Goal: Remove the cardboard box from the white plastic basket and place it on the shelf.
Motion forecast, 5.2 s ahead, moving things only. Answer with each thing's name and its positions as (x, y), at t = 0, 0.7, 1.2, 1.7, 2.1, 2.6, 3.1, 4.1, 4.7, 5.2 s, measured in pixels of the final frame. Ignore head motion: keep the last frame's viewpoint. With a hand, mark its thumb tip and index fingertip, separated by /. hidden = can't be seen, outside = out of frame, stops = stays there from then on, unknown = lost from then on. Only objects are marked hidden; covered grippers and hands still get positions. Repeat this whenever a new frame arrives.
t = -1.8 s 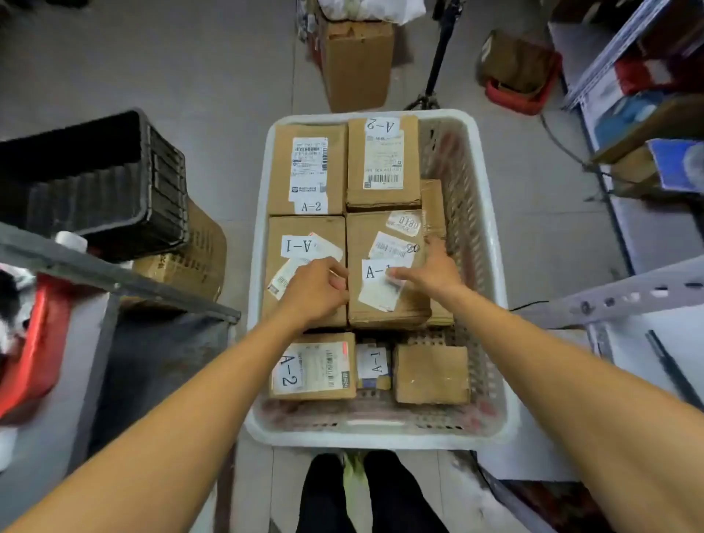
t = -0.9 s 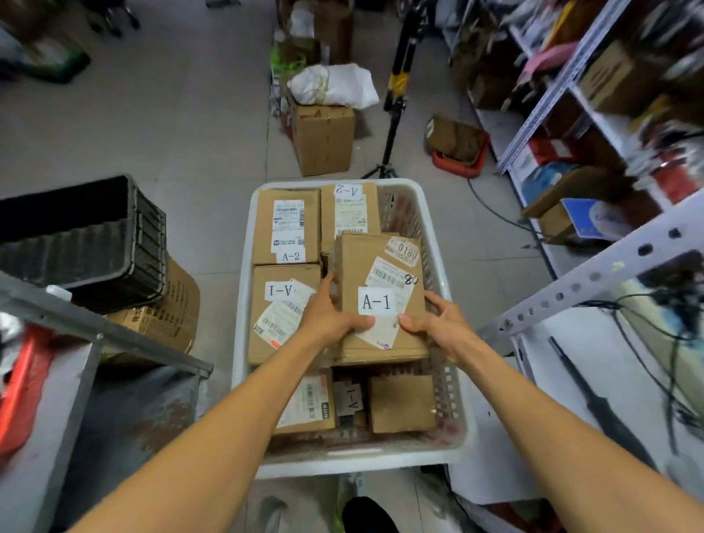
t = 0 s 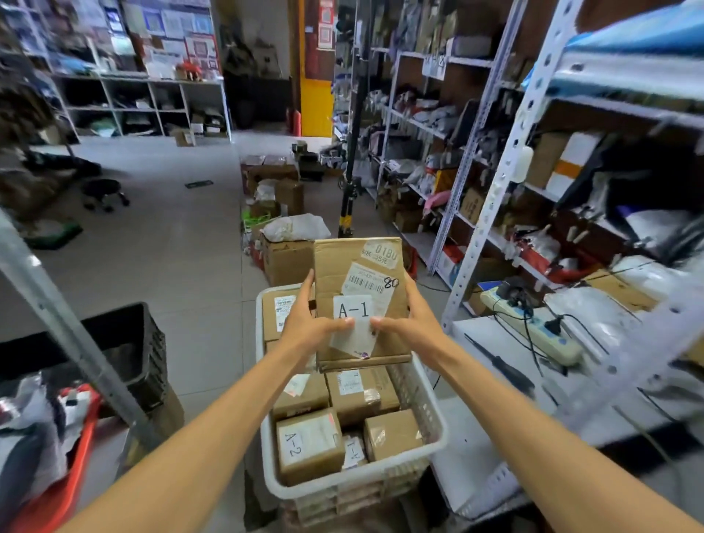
large A-1 cardboard box marked 80: (362, 302) (486, 448) outside hidden hidden hidden hidden hidden hidden hidden
left hand: (356, 324)/(314, 273) (478, 490)/(407, 377) outside unknown
right hand: (372, 325)/(391, 267) (506, 492)/(523, 391) outside unknown

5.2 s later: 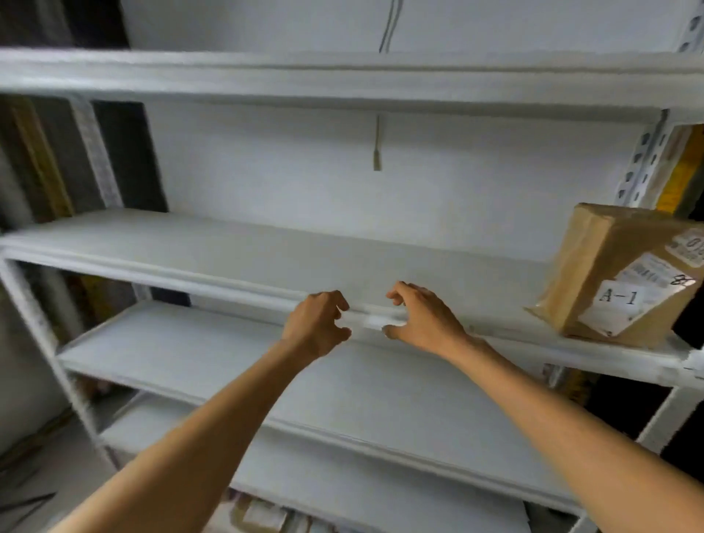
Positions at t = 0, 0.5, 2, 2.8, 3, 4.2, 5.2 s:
left hand: (349, 328)/(346, 308) outside unknown
right hand: (383, 328)/(389, 296) outside unknown

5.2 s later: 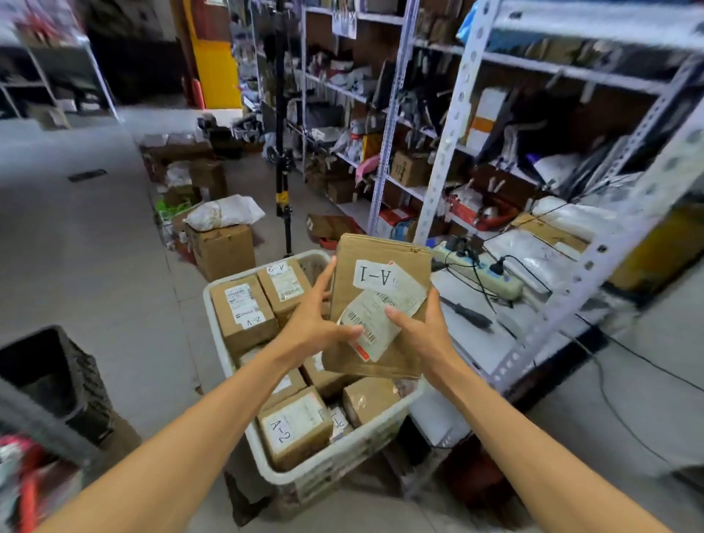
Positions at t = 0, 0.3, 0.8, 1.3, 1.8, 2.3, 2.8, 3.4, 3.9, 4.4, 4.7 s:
large A-1 cardboard box with red-cornered slanted label: (377, 307) (441, 383) outside hidden hidden hidden hidden hidden hidden hidden hidden
left hand: (365, 329)/(339, 256) (435, 416)/(404, 326) outside unknown
right hand: (384, 312)/(411, 277) (451, 408)/(481, 351) outside unknown

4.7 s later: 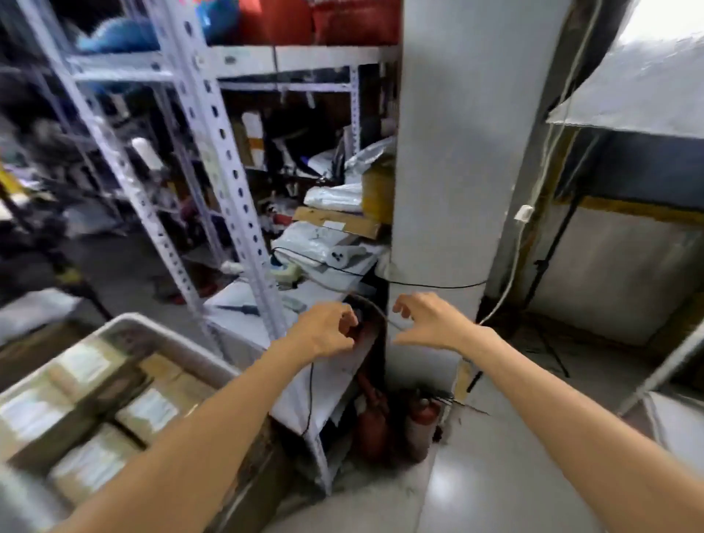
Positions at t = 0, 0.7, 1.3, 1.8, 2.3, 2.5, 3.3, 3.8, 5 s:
small A-2 cardboard box: (106, 515) (106, 515) (106, 515) (106, 512) (92, 506) (85, 481) (106, 468) (51, 403) (392, 336)
left hand: (354, 343)/(354, 328) (13, 463)/(9, 446) (62, 513)/(60, 499) (76, 501)/(78, 489) (47, 503)/(54, 490) (42, 499)/(50, 488) (105, 478)/(79, 488) (47, 419)/(24, 416) (381, 344)/(365, 283)
right hand: (390, 337)/(395, 309) (63, 425)/(63, 398) (114, 475)/(116, 458) (131, 509)/(148, 482) (115, 508)/(139, 472) (105, 469)/(121, 439) (123, 470)/(127, 463) (126, 413)/(140, 412) (409, 434)/(412, 424)

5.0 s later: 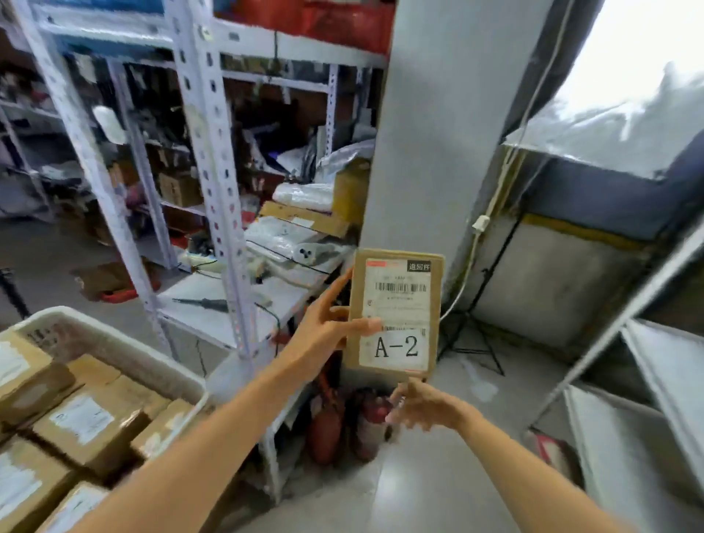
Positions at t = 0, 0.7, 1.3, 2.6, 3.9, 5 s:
small A-2 cardboard box: (396, 314) outside hidden hidden hidden hidden
left hand: (376, 327)/(361, 269) outside unknown
right hand: (389, 419)/(392, 409) outside unknown

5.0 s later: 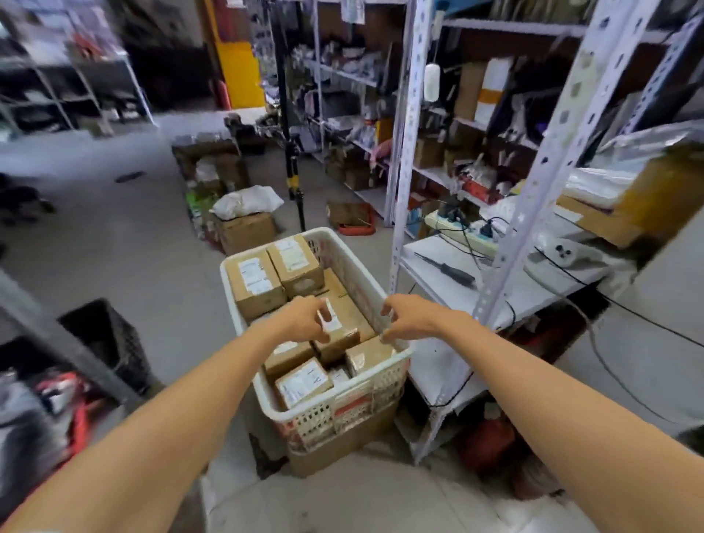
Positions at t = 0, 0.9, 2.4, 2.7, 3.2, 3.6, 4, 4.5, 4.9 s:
small A-1 cardboard box: (304, 384) (304, 384) (302, 303) (307, 256) (330, 276) (388, 325) (578, 457) outside hidden
left hand: (330, 338)/(329, 320) (280, 346)/(275, 337) (283, 303)/(294, 263) (297, 258)/(280, 257) (319, 288)/(315, 261) (370, 337)/(374, 300) (555, 471)/(560, 410) outside unknown
right hand: (379, 338)/(386, 315) (325, 317)/(325, 306) (296, 304)/(298, 285) (304, 262)/(315, 250) (344, 277)/(364, 274) (422, 348)/(434, 340) (611, 529)/(620, 517) unknown

